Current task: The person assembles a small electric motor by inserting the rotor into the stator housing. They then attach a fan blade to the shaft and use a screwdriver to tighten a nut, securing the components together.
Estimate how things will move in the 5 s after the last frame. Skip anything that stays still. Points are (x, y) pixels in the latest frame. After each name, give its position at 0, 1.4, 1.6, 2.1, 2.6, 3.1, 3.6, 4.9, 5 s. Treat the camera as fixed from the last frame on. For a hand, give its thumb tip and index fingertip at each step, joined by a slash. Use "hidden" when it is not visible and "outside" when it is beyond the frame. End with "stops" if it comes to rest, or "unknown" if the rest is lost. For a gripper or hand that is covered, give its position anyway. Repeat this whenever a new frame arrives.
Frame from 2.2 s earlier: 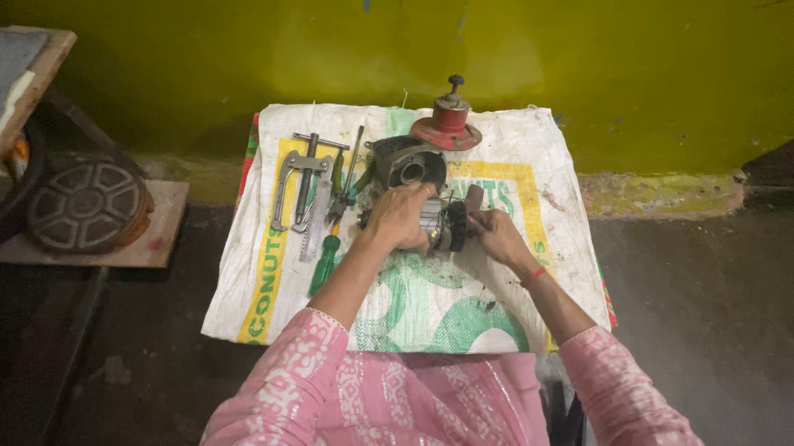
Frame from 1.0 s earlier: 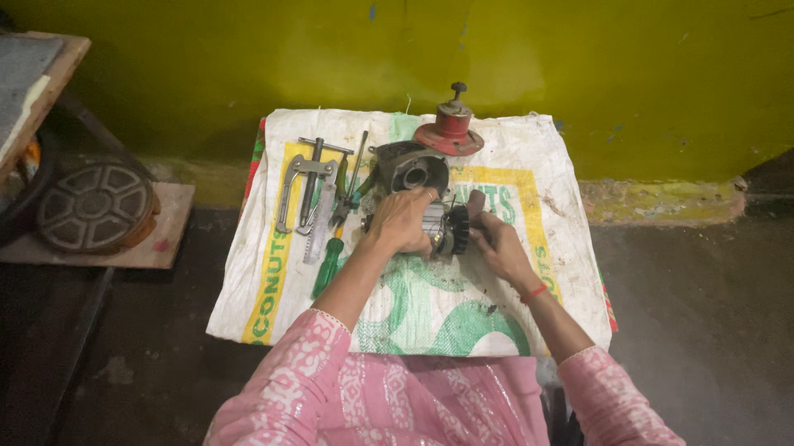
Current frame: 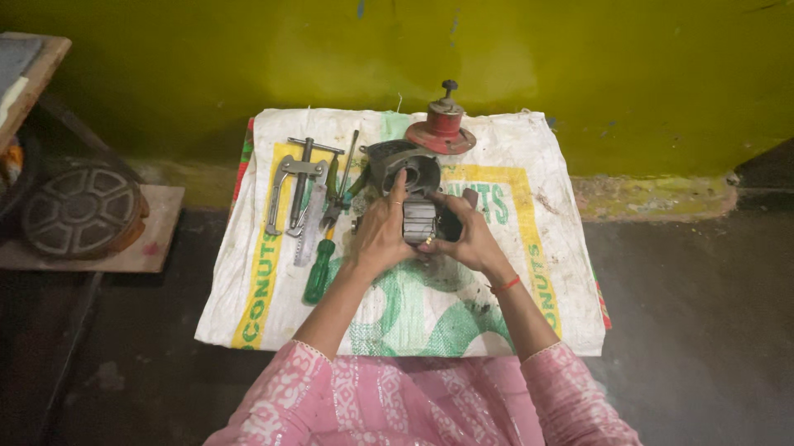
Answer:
motor rotor and stator assembly with black fan: (418, 222) (419, 225) (418, 225) (419, 226) (419, 225) (422, 230) (420, 227) (444, 220) (444, 219)
left hand: (430, 247)/(398, 166) (423, 259)/(400, 217) (423, 258)/(400, 218) (425, 259)/(401, 217) (418, 263)/(373, 218) (392, 259)/(358, 216) (389, 259)/(358, 218) (383, 155)/(376, 176) (387, 152)/(373, 172)
right hand: (421, 251)/(430, 194) (414, 251)/(431, 194) (417, 256)/(429, 198) (414, 253)/(423, 197) (417, 254)/(429, 198) (408, 258)/(441, 210) (409, 251)/(443, 209) (427, 230)/(471, 217) (427, 230)/(471, 217)

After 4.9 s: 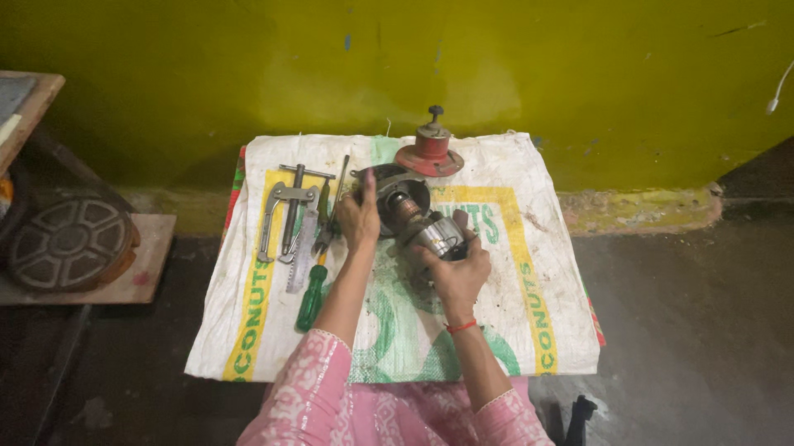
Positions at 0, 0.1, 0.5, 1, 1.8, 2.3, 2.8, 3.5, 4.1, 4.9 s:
left hand: (372, 176)/(367, 196) (377, 172)/(364, 192) (396, 178)/(387, 175) (389, 185)/(383, 180) (370, 192)/(372, 179) (370, 176)/(373, 175) (362, 184)/(369, 179) (382, 197)/(376, 175) stops
right hand: (418, 248)/(461, 233) (418, 248)/(461, 232) (417, 249)/(462, 231) (416, 250)/(462, 231) (414, 252)/(459, 232) (416, 251)/(463, 230) (416, 252)/(461, 234) (415, 253)/(462, 235) (413, 253)/(460, 235) (411, 263)/(457, 221)

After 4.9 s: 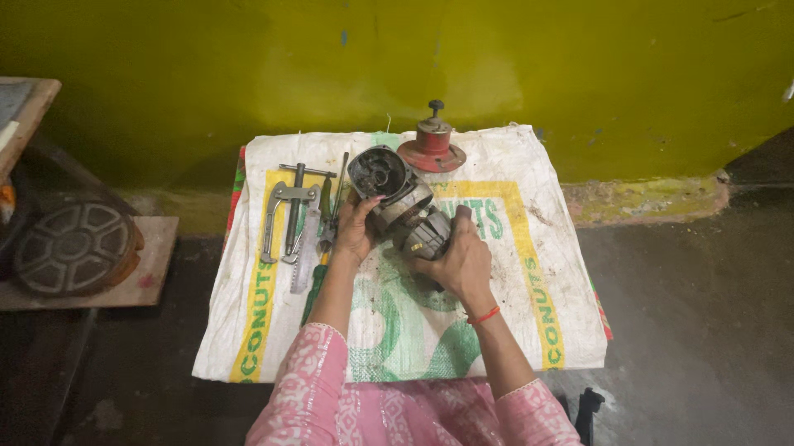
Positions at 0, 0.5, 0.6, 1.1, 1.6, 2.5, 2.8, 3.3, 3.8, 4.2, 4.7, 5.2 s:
left hand: (378, 199)/(375, 178) (380, 197)/(375, 176) (379, 197)/(374, 176) (377, 198)/(374, 179) (382, 194)/(371, 179) (378, 197)/(371, 182) (372, 191)/(370, 183) (372, 195)/(372, 182) (371, 195)/(363, 177) (356, 197)/(364, 187) (363, 202)/(370, 176) (359, 196)/(365, 174)

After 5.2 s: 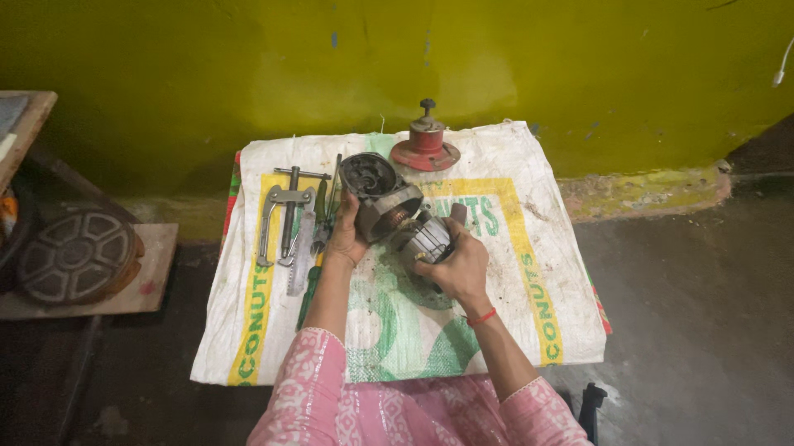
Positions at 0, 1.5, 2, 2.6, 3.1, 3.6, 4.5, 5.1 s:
left hand: (350, 196)/(356, 175) (377, 210)/(376, 184) (374, 211)/(375, 186) (374, 210)/(376, 186) (365, 205)/(371, 199) (371, 215)/(374, 193) (373, 209)/(371, 185) (370, 205)/(374, 194)

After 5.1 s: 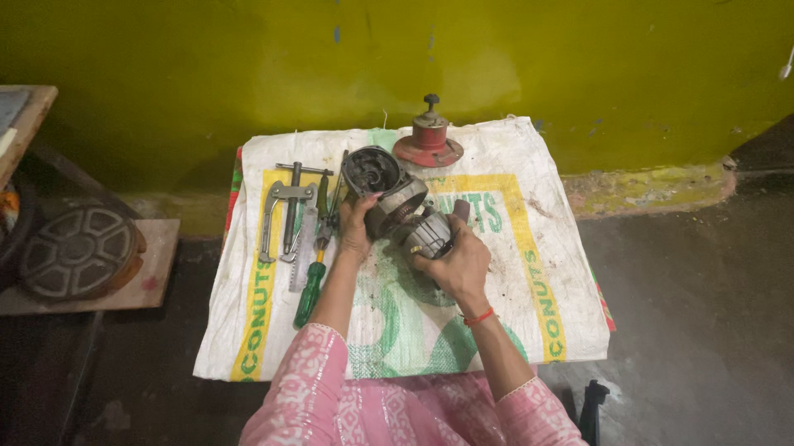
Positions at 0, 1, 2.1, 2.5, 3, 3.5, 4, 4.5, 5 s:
motor rotor and stator assembly with black fan: (426, 234) (425, 232) (421, 234) (421, 233) (422, 234) (422, 232) (425, 237) (431, 238) (443, 259)
dark grey metal motor housing: (383, 187) (388, 190) (384, 191) (384, 193) (385, 196) (384, 195) (377, 203) stops
left hand: (374, 203)/(377, 193) (372, 195)/(381, 188) (370, 198)/(378, 191) (370, 196)/(378, 187) (370, 194)/(374, 188) (373, 192)/(377, 197) (370, 215)/(358, 223) (396, 240)/(392, 242) (429, 281)/(429, 248)
right hand: (416, 258)/(448, 217) (413, 257)/(451, 217) (407, 256)/(440, 219) (414, 257)/(445, 231) (411, 259)/(445, 226) (414, 257)/(440, 223) (414, 260)/(440, 226) (418, 261)/(446, 225) (429, 281)/(457, 237)

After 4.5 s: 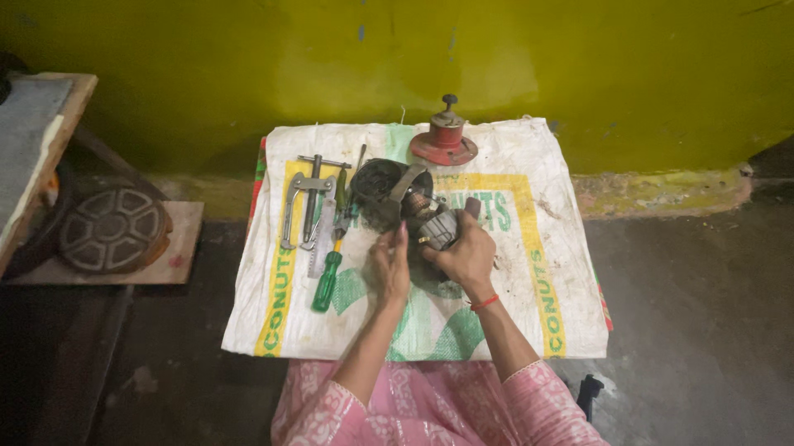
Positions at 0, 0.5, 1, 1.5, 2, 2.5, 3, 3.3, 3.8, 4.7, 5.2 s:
motor rotor and stator assembly with black fan: (438, 228) (449, 249) (439, 251) (438, 253) (430, 237) (443, 233) (464, 234) (454, 230) (450, 232) stops
left hand: (404, 228)/(399, 230) (435, 269)/(436, 237) (425, 281)/(421, 234) (426, 280)/(424, 240) (418, 262)/(402, 208) (452, 258)/(427, 201) (474, 262)/(443, 206) (468, 260)/(435, 205) (456, 267)/(430, 212) (453, 272)/(432, 220) (455, 266)/(437, 219)
right hand: (425, 250)/(453, 215) (435, 270)/(463, 227) (434, 283)/(451, 228) (438, 305)/(468, 240) (430, 276)/(449, 226) (426, 275)/(455, 230) (449, 283)/(450, 249) (526, 234)/(531, 205) (451, 273)/(453, 210) (445, 242)/(449, 199) (445, 230)/(451, 195)

